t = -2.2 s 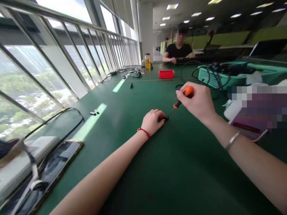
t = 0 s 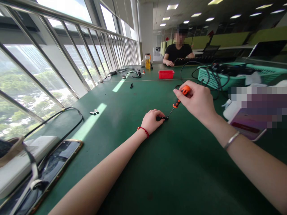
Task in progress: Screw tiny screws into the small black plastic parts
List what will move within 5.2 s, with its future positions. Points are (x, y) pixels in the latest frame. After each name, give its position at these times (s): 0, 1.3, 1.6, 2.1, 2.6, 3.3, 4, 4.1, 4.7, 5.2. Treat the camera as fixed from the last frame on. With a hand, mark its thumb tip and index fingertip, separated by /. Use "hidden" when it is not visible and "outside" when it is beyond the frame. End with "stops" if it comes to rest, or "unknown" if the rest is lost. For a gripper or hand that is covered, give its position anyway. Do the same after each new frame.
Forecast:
orange and black screwdriver: (178, 101) (178, 102) (176, 100) (176, 100) (177, 101) (174, 105) (174, 104) (174, 105) (165, 96) (165, 98)
right hand: (175, 93)/(180, 95) (174, 93)/(177, 93) (174, 99)/(175, 91) (173, 99)/(175, 89) (172, 98)/(176, 95) (171, 99)/(175, 103) (173, 101)/(176, 102) (173, 101)/(176, 102) (162, 92)/(165, 90) (161, 92)/(164, 93)

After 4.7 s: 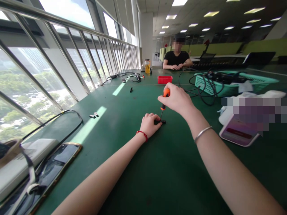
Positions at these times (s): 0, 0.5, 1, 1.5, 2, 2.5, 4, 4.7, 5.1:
orange and black screwdriver: (165, 102) (164, 104) (164, 105) (163, 104) (161, 107) (176, 126) stops
right hand: (161, 98)/(165, 97) (161, 98)/(164, 99) (156, 96)/(164, 103) (158, 101)/(161, 99) (155, 103)/(161, 108) (169, 127)/(165, 121) (172, 125)/(166, 123) (172, 127)/(167, 124) (169, 127)/(167, 125)

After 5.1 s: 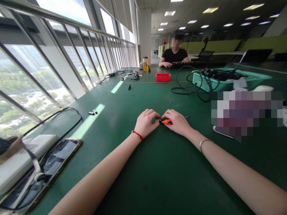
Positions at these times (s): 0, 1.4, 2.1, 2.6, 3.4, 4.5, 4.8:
orange and black screwdriver: (172, 121) (173, 125) (174, 127) (172, 128) (171, 125) (179, 117) (179, 117)
small black plastic part: (162, 119) (159, 121) (159, 121) (159, 121) (158, 121) (113, 112) (101, 118)
left hand: (157, 119)/(160, 119) (156, 124)/(157, 126) (159, 127)/(159, 126) (157, 127)/(158, 128) (157, 128)/(157, 126) (115, 114)/(114, 115) (104, 119)/(100, 121)
right hand: (165, 122)/(163, 121) (163, 124)/(161, 125) (165, 125)/(163, 127) (164, 128)/(162, 129) (164, 127)/(160, 125) (171, 115)/(170, 115) (171, 116)/(171, 116)

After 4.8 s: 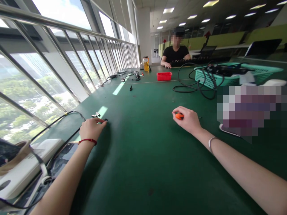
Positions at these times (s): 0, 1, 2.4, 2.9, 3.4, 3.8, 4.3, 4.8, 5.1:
orange and black screwdriver: (183, 116) (182, 117) (193, 80) (180, 101) (178, 102) (178, 102) (176, 102) stops
small black plastic part: (104, 120) (105, 122) (162, 121) stops
left hand: (107, 122)/(104, 123) (105, 123)/(102, 123) (164, 122)/(164, 121) stops
right hand: (175, 116)/(174, 116) (174, 117)/(173, 118) (193, 73)/(194, 78) (179, 93)/(181, 99) (177, 96)/(179, 100) (176, 96)/(179, 100) (174, 98)/(174, 95) (172, 96)/(175, 98) (172, 99)/(174, 94)

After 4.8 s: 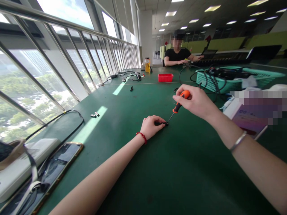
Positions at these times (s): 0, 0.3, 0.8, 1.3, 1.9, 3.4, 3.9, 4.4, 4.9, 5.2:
right hand: (175, 98)/(178, 100) (174, 101)/(176, 96) (170, 100)/(176, 100) (169, 99)/(176, 101) (172, 104)/(173, 101) (173, 104)/(174, 98) (174, 100)/(174, 98) (174, 96)/(179, 102) (173, 98)/(177, 103) (170, 101)/(177, 103)

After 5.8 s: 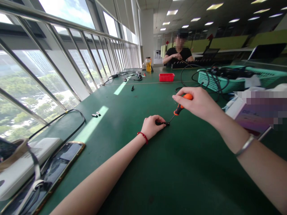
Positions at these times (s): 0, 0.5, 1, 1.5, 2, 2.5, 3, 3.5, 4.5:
right hand: (173, 98)/(177, 103) (173, 102)/(175, 100) (170, 99)/(176, 100) (170, 99)/(176, 103) (171, 100)/(175, 105) (171, 101)/(176, 102) (173, 105)/(175, 99) (172, 102)/(175, 96) (170, 99)/(176, 106)

